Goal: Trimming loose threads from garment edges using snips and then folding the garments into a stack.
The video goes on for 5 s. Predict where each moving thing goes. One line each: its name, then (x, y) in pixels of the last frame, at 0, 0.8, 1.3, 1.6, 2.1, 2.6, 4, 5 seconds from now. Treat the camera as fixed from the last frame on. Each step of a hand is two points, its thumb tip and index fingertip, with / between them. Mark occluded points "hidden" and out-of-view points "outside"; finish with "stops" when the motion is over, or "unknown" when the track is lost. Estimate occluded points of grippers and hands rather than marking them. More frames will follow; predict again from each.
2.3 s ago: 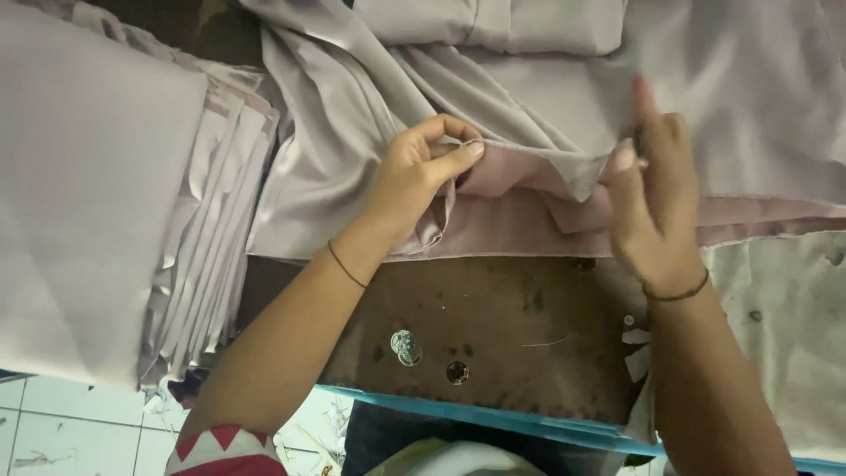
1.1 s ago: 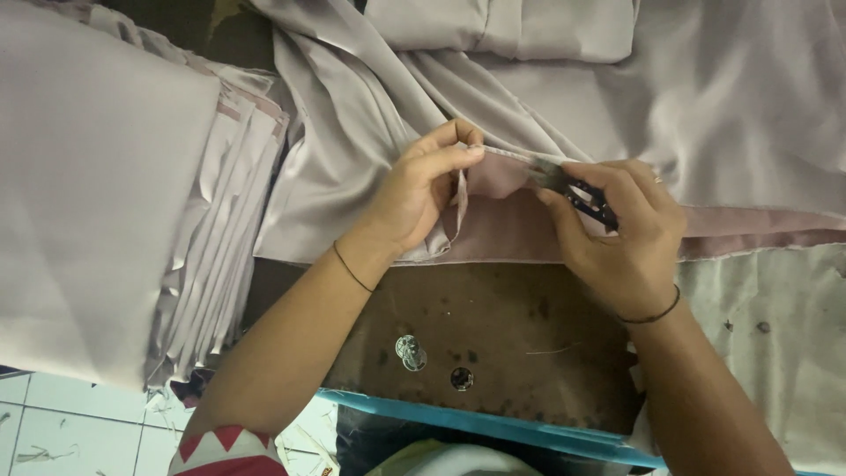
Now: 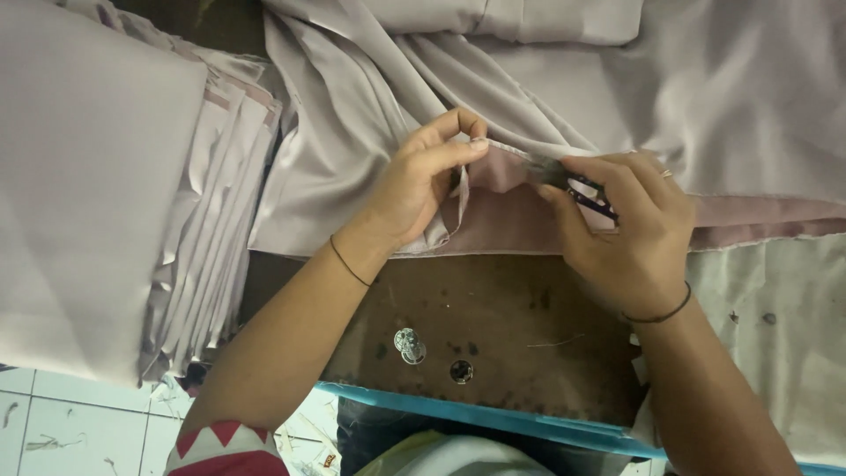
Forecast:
black thread snips: (570, 184) (560, 178) (550, 176) (546, 175) (539, 179) (600, 188) (579, 165) (559, 164)
left hand: (485, 146)/(474, 149) (490, 149)/(482, 154) (502, 158)/(496, 165) (503, 161)/(508, 166) (504, 161)/(510, 172) (512, 173)/(513, 169) (461, 126)/(464, 132) (496, 146)/(455, 166)
right hand: (546, 179)/(567, 164) (549, 172)/(568, 163) (549, 170)/(566, 174) (547, 170)/(561, 174) (542, 176)/(560, 181) (543, 185)/(559, 189) (574, 163)/(590, 152) (559, 168)/(575, 157)

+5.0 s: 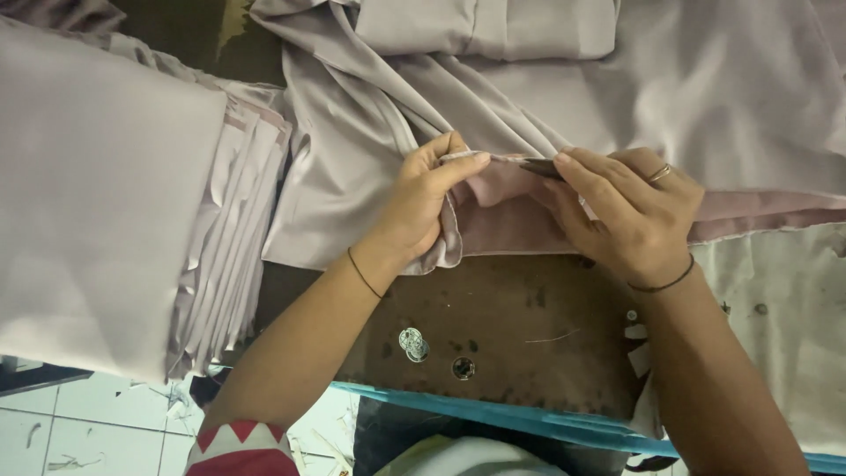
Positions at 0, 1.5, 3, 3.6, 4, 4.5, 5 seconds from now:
black thread snips: (545, 168) (530, 171) (598, 188) (624, 151) (574, 164) (551, 168) (546, 164)
left hand: (487, 155)/(451, 174) (499, 163)/(466, 180) (505, 174)/(476, 176) (460, 137)/(452, 155) (451, 128)/(458, 136) (458, 132)/(469, 134) (462, 138)/(475, 141)
right hand: (545, 171)/(559, 161) (544, 171)/(539, 170) (542, 181)/(545, 161) (591, 152)/(586, 142) (558, 164)/(574, 136) (541, 168)/(554, 152) (553, 161)/(556, 148)

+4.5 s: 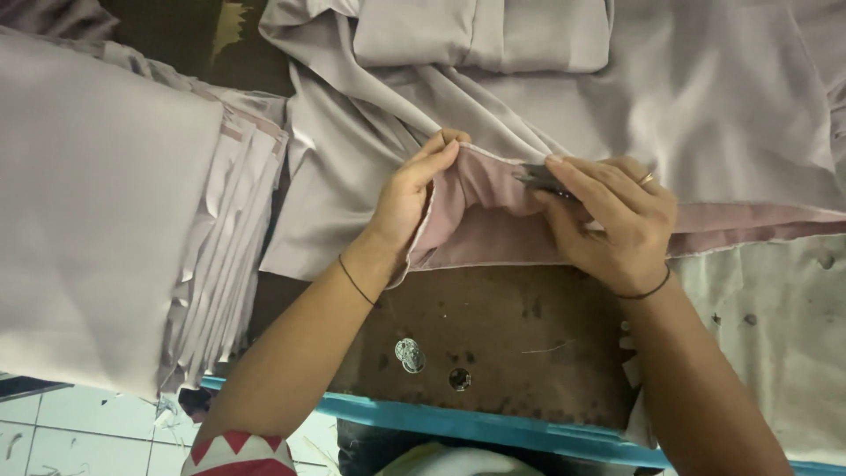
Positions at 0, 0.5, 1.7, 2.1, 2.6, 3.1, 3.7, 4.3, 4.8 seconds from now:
black thread snips: (547, 181) (542, 177) (538, 181) (529, 183) (531, 183) (529, 188) (519, 192) (517, 194) (528, 188)
left hand: (455, 143)/(466, 146) (459, 150)/(472, 152) (463, 156)/(474, 164) (470, 163)/(483, 174) (486, 161)/(513, 166) (490, 169)/(504, 171) (491, 170)/(500, 182) (493, 170)/(505, 184) (491, 163)/(504, 179)
right hand: (537, 180)/(550, 166) (548, 174)/(552, 161) (554, 176)/(542, 169) (550, 179)/(537, 176) (557, 181)/(543, 172) (557, 186)/(540, 177) (546, 189)/(530, 186) (544, 193)/(531, 188) (559, 189)/(541, 177)

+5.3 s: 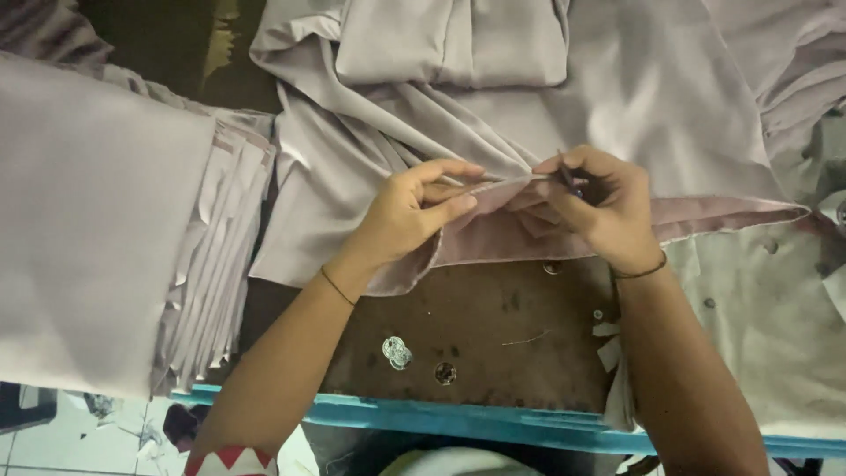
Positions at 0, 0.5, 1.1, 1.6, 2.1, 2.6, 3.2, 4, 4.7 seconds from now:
black thread snips: (572, 181) (555, 173) (536, 200) (515, 200) (509, 203) (506, 204) (502, 210) (573, 186) (587, 188)
left hand: (478, 199)/(484, 174) (457, 184)/(461, 184) (461, 198)/(457, 193) (462, 199)/(461, 190) (478, 201)/(494, 178) (474, 201)/(494, 178) (470, 206)/(494, 175) (480, 222)/(493, 176) (413, 167)/(420, 171)
right hand: (542, 193)/(551, 175) (537, 174)/(536, 129) (525, 201)/(528, 184) (528, 201)/(522, 192) (526, 206)/(520, 192) (521, 205)/(515, 191) (523, 210)/(512, 204) (519, 202)/(530, 183) (560, 182)/(564, 131)

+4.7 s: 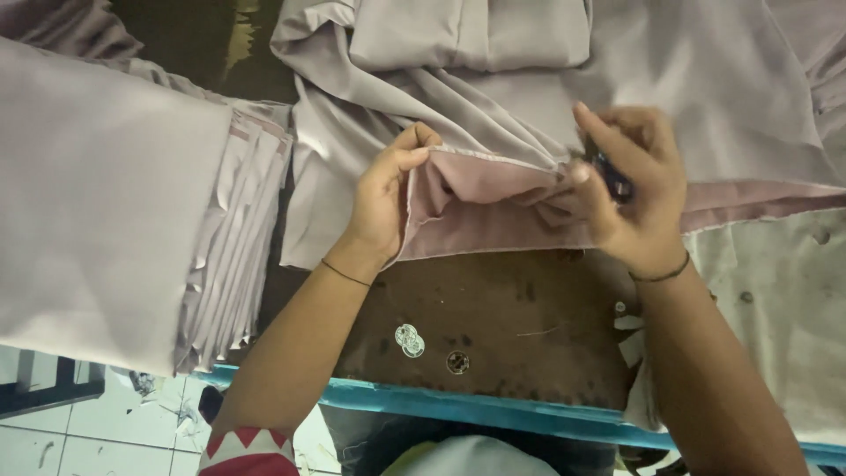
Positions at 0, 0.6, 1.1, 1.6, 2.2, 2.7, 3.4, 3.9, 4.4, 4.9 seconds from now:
black thread snips: (604, 169) (537, 186) (535, 185) (534, 188) (523, 180) (548, 184) (637, 138) (595, 150) (519, 201) (511, 199)
left hand: (422, 149)/(430, 154) (437, 162)/(450, 164) (442, 164)/(455, 162) (448, 169)/(462, 166) (459, 174)/(473, 174) (461, 176)/(473, 175) (451, 176)/(458, 168) (452, 169)/(468, 169) (469, 178)/(482, 186) (469, 178)/(484, 190)
right hand: (575, 163)/(580, 109) (529, 186)/(544, 171) (527, 186)/(542, 172) (523, 189)/(538, 173) (526, 180)/(534, 172) (528, 182)/(545, 161) (599, 132)/(606, 139) (573, 145)/(590, 91) (501, 202)/(501, 178) (505, 200)/(503, 184)

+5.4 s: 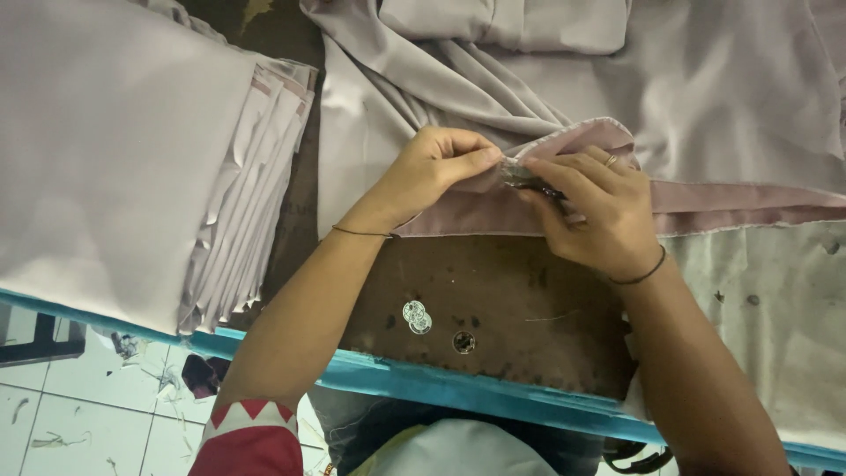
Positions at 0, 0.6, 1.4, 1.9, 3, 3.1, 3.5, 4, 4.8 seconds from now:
black thread snips: (534, 181) (535, 182) (567, 186) (569, 185) (621, 63) (599, 94) (526, 199) (528, 235) (542, 230)
unfolded mauve satin garment with pink inside: (572, 126) (574, 125) (585, 125) (570, 128) (537, 119) (534, 109) (540, 135) (556, 121) (563, 122)
left hand: (497, 154)/(510, 167) (497, 150)/(509, 165) (511, 161)/(521, 173) (511, 160)/(517, 163) (347, 196)/(349, 189) (353, 199)/(358, 191) (350, 193)/(335, 171) (354, 187)/(359, 184) (423, 204)/(430, 198)
right hand: (525, 181)/(525, 166) (526, 183)/(529, 165) (512, 187)/(522, 148) (525, 181)/(531, 154) (579, 80)/(612, 102) (596, 64)/(606, 58) (532, 219)/(498, 173) (532, 240)/(519, 219) (526, 235)/(512, 195)

